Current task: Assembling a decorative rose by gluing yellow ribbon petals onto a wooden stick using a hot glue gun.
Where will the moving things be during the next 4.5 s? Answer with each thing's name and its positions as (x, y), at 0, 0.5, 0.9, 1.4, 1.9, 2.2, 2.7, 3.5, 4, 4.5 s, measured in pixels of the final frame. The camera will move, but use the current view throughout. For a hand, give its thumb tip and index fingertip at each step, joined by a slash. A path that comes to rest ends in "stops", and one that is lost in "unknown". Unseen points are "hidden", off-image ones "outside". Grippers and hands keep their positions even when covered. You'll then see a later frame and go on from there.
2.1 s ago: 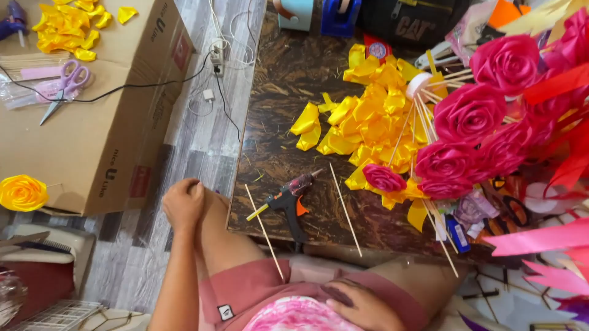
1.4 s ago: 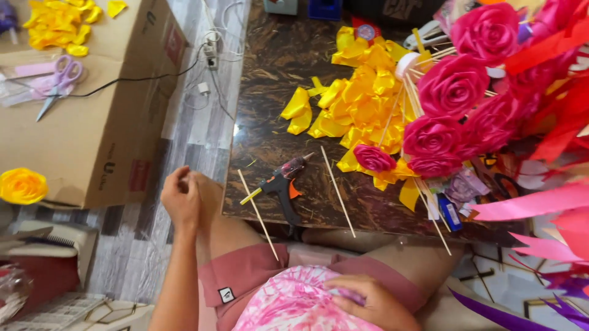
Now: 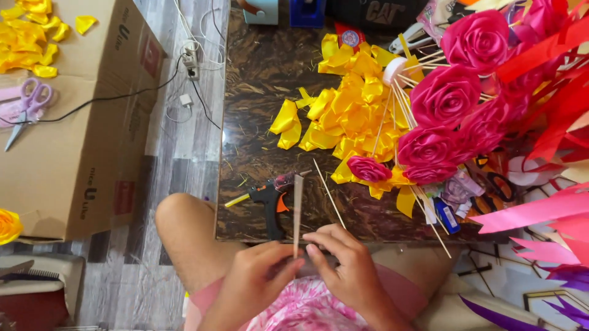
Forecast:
black hot glue gun: (271, 193) (271, 193) (271, 193) (271, 193) (271, 193) (271, 193) (271, 193) (272, 196) (279, 235) (261, 277)
thin wooden stick: (297, 219) (364, 246) (382, 263) (352, 234) (367, 239) (295, 299) (305, 238) (209, 280) (185, 301) hidden
yellow ribbon petal: (284, 117) (284, 117) (289, 116) (298, 180) (318, 234) (300, 244) (255, 205) (207, 208) (202, 216) (208, 213)
left hand: (302, 264)/(301, 255) (324, 266)/(319, 251) (284, 115)/(279, 121) (288, 188)/(287, 162) (297, 233)/(303, 221) (291, 238)/(309, 251) (250, 223)/(253, 214) (207, 221)/(210, 215) (203, 224)/(212, 222) (212, 228)/(214, 222)
right hand: (311, 247)/(304, 238) (353, 265)/(345, 264) (374, 274)/(369, 273) (354, 253)/(348, 244) (335, 234)/(339, 233) (313, 258)/(313, 246) (318, 249)/(301, 247) (269, 219)/(295, 200) (286, 256)/(287, 239) (258, 269)/(268, 272)

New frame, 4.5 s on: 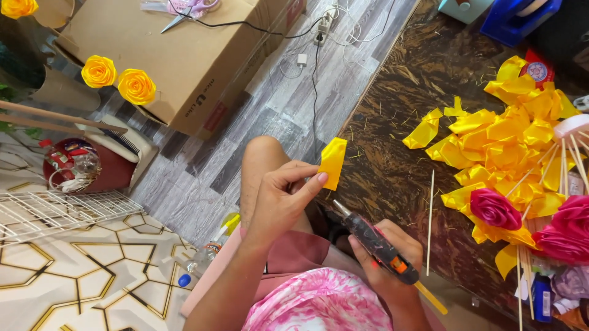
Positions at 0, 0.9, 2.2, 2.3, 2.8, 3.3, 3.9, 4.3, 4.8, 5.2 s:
black hot glue gun: (377, 245) (376, 237) (394, 236) (395, 235) (398, 231) (402, 228) (406, 226) (413, 235) (395, 234) (393, 235)
yellow ribbon petal: (332, 163) (343, 170) (351, 177) (353, 177) (352, 184) (354, 191) (354, 200) (351, 193) (342, 193) (341, 193)
left hand: (325, 178)/(329, 174) (336, 186)/(339, 180) (342, 188)/(348, 183) (343, 189)/(348, 186) (343, 194)/(347, 193) (345, 201)/(348, 201) (346, 211)/(350, 210) (338, 200)/(342, 202) (331, 202)/(336, 202) (332, 204)/(337, 204)
right hand: (351, 236)/(357, 244) (360, 227)/(369, 245) (375, 225)/(376, 233) (375, 225)/(377, 233) (377, 223)/(378, 226) (383, 220)/(384, 221) (387, 218)/(387, 225) (386, 228)/(405, 221) (377, 224)/(384, 240) (377, 227)/(381, 240)

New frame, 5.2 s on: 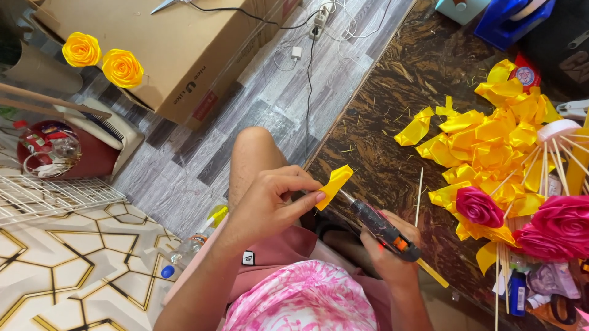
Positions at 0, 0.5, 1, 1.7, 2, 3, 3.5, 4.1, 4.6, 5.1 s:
black hot glue gun: (384, 229) (402, 224) (403, 228) (400, 225) (401, 230) (390, 217) (398, 218) (381, 235) (381, 236) (379, 241)
yellow ribbon petal: (334, 186) (331, 178) stops
left hand: (325, 196)/(329, 197) (320, 189)/(323, 189) stops
right hand: (367, 222)/(370, 235) (374, 217)/(372, 218) (373, 221)/(375, 233) (370, 221)/(368, 223) (375, 226)/(371, 234) (418, 231)/(359, 206) (420, 225)/(369, 191) (471, 304)/(362, 221) (465, 294)/(381, 262) (391, 233)/(364, 260)

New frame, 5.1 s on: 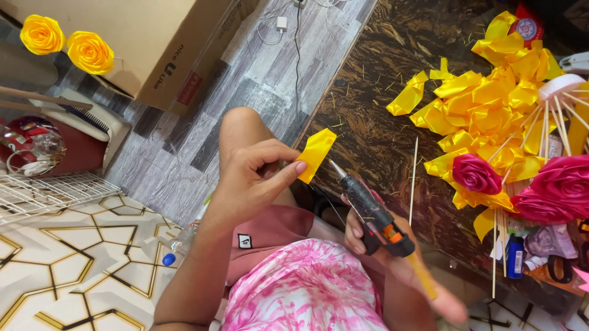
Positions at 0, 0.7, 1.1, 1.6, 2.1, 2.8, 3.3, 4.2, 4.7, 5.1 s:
black hot glue gun: (374, 215) (390, 213) (386, 206) (388, 203) (391, 204) (395, 207) (390, 203) (389, 193) (377, 163) (348, 143)
yellow ribbon petal: (316, 154) (322, 159) (324, 168) (322, 174) (322, 175) (325, 174) (324, 173) (319, 181) (307, 173) (295, 161)
left hand: (305, 165)/(308, 164) (310, 166)/(316, 168) (309, 175)/(319, 175) (313, 181)/(320, 181) (310, 182)/(317, 183) (311, 181)/(318, 182) (312, 182)/(319, 183) (311, 189)/(316, 189) (291, 182)/(298, 183) (286, 169)/(293, 171)
right hand: (386, 207)/(359, 235) (369, 217)/(367, 199) (366, 214)/(359, 210) (367, 211)/(360, 214) (365, 204)/(368, 223) (368, 201)/(371, 221) (366, 199)/(364, 194) (366, 194)/(361, 190) (367, 188)/(379, 167) (344, 170)/(365, 144)

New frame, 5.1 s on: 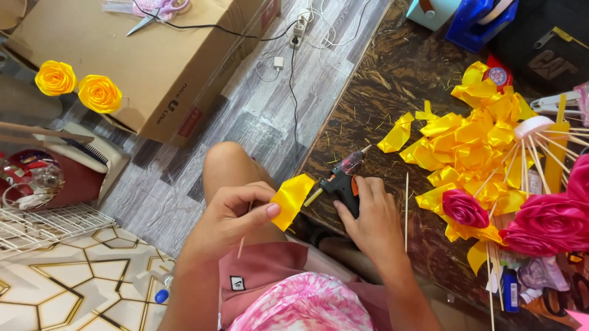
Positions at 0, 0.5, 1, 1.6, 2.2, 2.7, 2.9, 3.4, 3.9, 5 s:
black hot glue gun: (341, 181) (351, 169) stops
thin wooden stick: (244, 234) (258, 183) (258, 210) (309, 231) (374, 233) (379, 236) (382, 229) (385, 231) (382, 223) (376, 217)
yellow ribbon petal: (291, 200) (282, 140) (303, 158) (330, 166) (362, 190) (371, 201) (374, 191) (373, 192) (378, 183) (371, 180)
left hand: (282, 209)/(289, 210) (267, 150)/(271, 145) (291, 166)/(298, 168) (317, 188)/(322, 176) (349, 205)/(357, 195) (354, 212)/(362, 200) (354, 209)/(362, 195) (357, 229)/(367, 195) (362, 204)/(363, 178) (361, 192)/(362, 178)
right hand: (338, 205)/(357, 179) (323, 206)/(360, 177) (334, 224)/(361, 199) (325, 240)/(316, 234) (383, 243)/(386, 236) (386, 242)/(387, 236) (390, 235)/(390, 229) (388, 239)/(388, 232) (386, 230)/(382, 222) (377, 224)/(375, 212)

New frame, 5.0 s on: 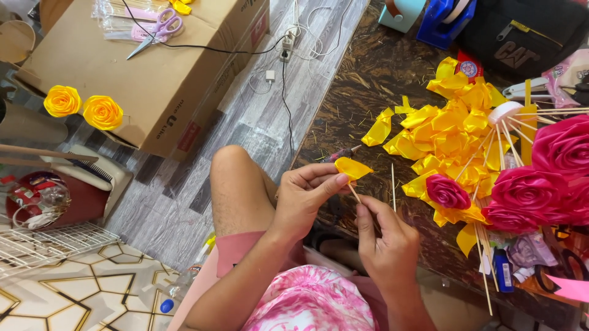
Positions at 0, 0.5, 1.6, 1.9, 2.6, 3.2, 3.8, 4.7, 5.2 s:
thin wooden stick: (360, 202) (360, 203) (364, 211) (365, 213) (367, 212) (367, 218) (373, 231) (375, 240) (379, 246)
yellow ribbon petal: (352, 168) (359, 174) (367, 179) (369, 181) (371, 184) (371, 188) (377, 195) (376, 199) (385, 200)
left hand: (344, 180)/(345, 168) (346, 182)/(351, 171) (352, 187)/(354, 171) (355, 191)/(360, 174) (357, 195)/(360, 175) (359, 198)/(355, 179) (366, 202)/(384, 177) (372, 203)/(387, 191) (381, 206)/(394, 190)
right hand: (362, 209)/(359, 198) (363, 211)/(358, 201) (367, 217)/(358, 212) (366, 218)/(359, 214) (370, 217)/(358, 220) (369, 221)/(360, 230) (373, 226)/(364, 236) (376, 230)/(365, 237) (381, 235)/(372, 234)

